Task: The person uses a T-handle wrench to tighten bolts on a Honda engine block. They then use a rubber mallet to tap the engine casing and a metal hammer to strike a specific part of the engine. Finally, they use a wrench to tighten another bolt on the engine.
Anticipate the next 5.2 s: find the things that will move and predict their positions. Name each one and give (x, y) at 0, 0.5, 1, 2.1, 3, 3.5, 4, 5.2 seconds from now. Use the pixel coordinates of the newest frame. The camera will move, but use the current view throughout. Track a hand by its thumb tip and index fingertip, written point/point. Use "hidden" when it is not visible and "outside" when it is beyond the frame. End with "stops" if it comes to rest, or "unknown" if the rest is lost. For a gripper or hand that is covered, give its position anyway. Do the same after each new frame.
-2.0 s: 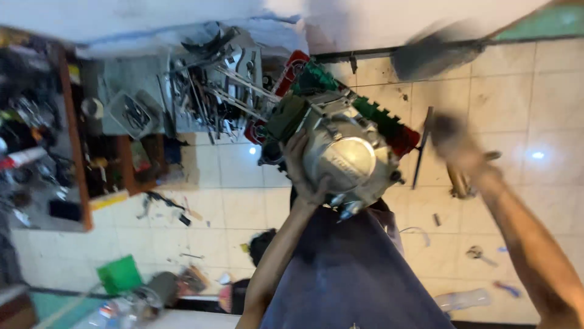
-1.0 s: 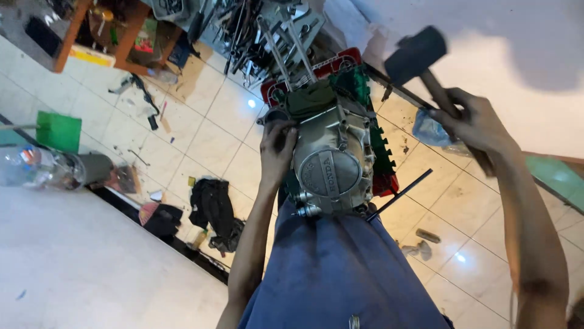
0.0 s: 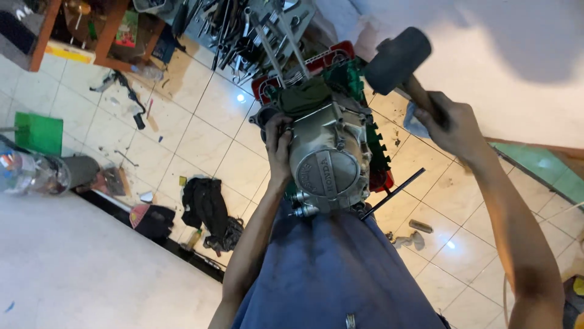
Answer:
black rubber mallet with wooden handle: (412, 82) (369, 93) (435, 40) (404, 237) (380, 260) (371, 277) (377, 275) (402, 181)
left hand: (288, 133)/(287, 120) (333, 175)/(303, 146) (333, 173)/(306, 146) (372, 145)/(384, 116) (349, 191)/(396, 183) (347, 186)/(400, 182) (353, 185)/(398, 182) (318, 198)/(310, 187)
right hand: (417, 112)/(424, 94) (408, 65)/(414, 82) (435, 58)/(442, 79) (383, 240)/(391, 235) (362, 255)/(364, 256) (349, 261)/(345, 259) (354, 258)/(368, 268) (373, 195)/(384, 197)

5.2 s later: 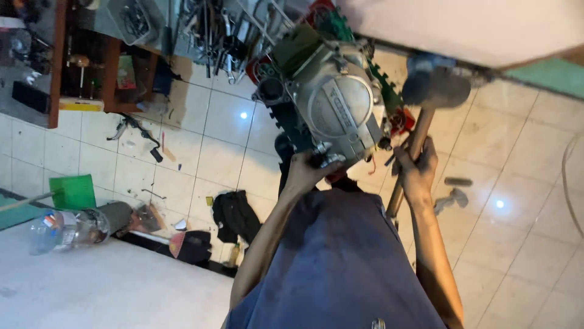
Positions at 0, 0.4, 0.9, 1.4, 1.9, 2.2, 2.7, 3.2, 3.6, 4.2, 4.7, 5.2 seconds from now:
black rubber mallet with wooden handle: (425, 119) (409, 156) (478, 56) (489, 36) (436, 21) outside (492, 56) (501, 70) (417, 93) (304, 205) (274, 211) (179, 111)
left hand: (338, 164)/(327, 157) (323, 158)/(319, 145) (318, 157)/(313, 146) (307, 153)/(307, 138) (309, 148)/(303, 139) (310, 146)/(305, 137) (311, 146)/(303, 137) (307, 139)/(301, 131) (304, 150)/(301, 141) (261, 79)/(265, 70) (254, 61)/(256, 43) (259, 84)/(259, 45)
right hand: (397, 145)/(409, 142) (392, 164)/(397, 162) (434, 100)/(460, 68) (479, 83)/(480, 98) (423, 63)/(444, 27) (462, 25)/(465, 7) outside/(474, 13) (491, 46)/(499, 47) (384, 128)/(395, 120) (277, 201)/(281, 204) (248, 207)/(251, 211) (172, 132)/(184, 120)

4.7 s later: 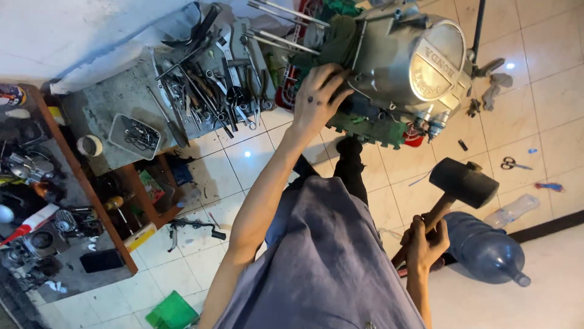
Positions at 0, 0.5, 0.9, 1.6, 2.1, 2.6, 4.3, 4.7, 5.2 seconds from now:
black rubber mallet with wooden handle: (447, 201) (316, 186) (278, 190) (373, 144) (477, 182) (315, 167) (200, 90) stops
left hand: (346, 89)/(343, 71) (346, 107)/(336, 72) (328, 94)/(332, 74) (329, 95)/(334, 74) (334, 101)/(339, 77) (285, 163)/(287, 147) (225, 135)/(217, 125) (245, 210)/(248, 211) (207, 197)/(205, 192)
right hand: (418, 216)/(421, 217) (335, 205)/(336, 188) (320, 191)/(327, 179) (378, 171)/(392, 162) (428, 184)/(430, 193) (331, 190)/(337, 180) unknown

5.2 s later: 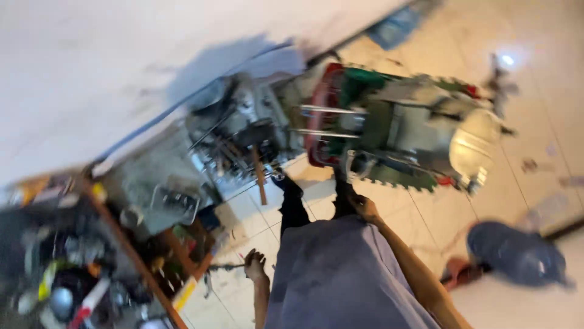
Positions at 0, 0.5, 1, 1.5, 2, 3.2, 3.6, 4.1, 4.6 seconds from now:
left hand: (258, 251)/(254, 246) (237, 219)/(239, 219) (215, 187)/(217, 185) (239, 182)/(238, 177) (211, 169)/(207, 168) (181, 154)/(176, 151) (190, 156)/(184, 150) (206, 150)/(193, 137) (229, 173)/(228, 171)
right hand: (349, 199)/(353, 199) (341, 212)/(339, 210) (308, 242)/(308, 240) (298, 251)/(297, 250) (296, 251)/(295, 249) (292, 245)/(290, 243) (293, 244)/(292, 243) (271, 199)/(275, 197) (254, 190)/(262, 186)

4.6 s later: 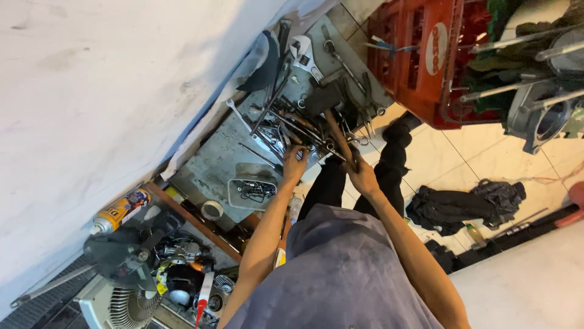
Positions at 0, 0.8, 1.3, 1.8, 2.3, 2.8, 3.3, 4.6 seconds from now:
black rubber mallet with wooden handle: (332, 122) (262, 172) (250, 156) (258, 146) (245, 132) stops
metal claw hammer with dark handle: (281, 48) (281, 48) (281, 48) (281, 48) (281, 48) (281, 48) (281, 48) (262, 99)
dark gray flexible sheet: (261, 64) (261, 64) (261, 64) (261, 64) (261, 64) (261, 64) (261, 64) (292, 123)
left hand: (304, 149)/(302, 147) (278, 174)/(282, 172) (265, 155)/(268, 153) (278, 145)/(279, 147) (300, 186)/(302, 186) (295, 176)/(297, 176) (264, 99)/(259, 94) (266, 148)/(281, 137)
right hand: (343, 166)/(350, 157) (322, 187)/(322, 178) (385, 190)/(389, 185) (374, 182)/(375, 178) (368, 138)/(368, 133) (368, 142)/(371, 140) (381, 187)/(381, 185) (360, 170)/(353, 167)

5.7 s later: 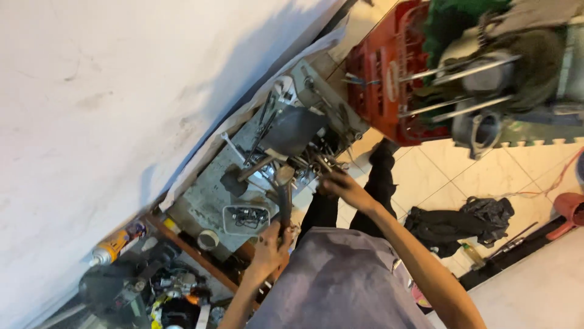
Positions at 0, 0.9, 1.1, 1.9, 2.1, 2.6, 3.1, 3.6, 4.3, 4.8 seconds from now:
metal claw hammer with dark handle: (284, 199) outside outside outside outside outside outside outside outside outside
left hand: (286, 233)/(283, 228) (562, 260)/(560, 213) outside/(569, 197) outside (577, 25)/outside (568, 44)/outside outside outside outside outside
right hand: (325, 184)/(319, 178) (568, 162)/(558, 135) outside/(561, 139) (569, 121)/(573, 90) outside outside outside outside outside outside

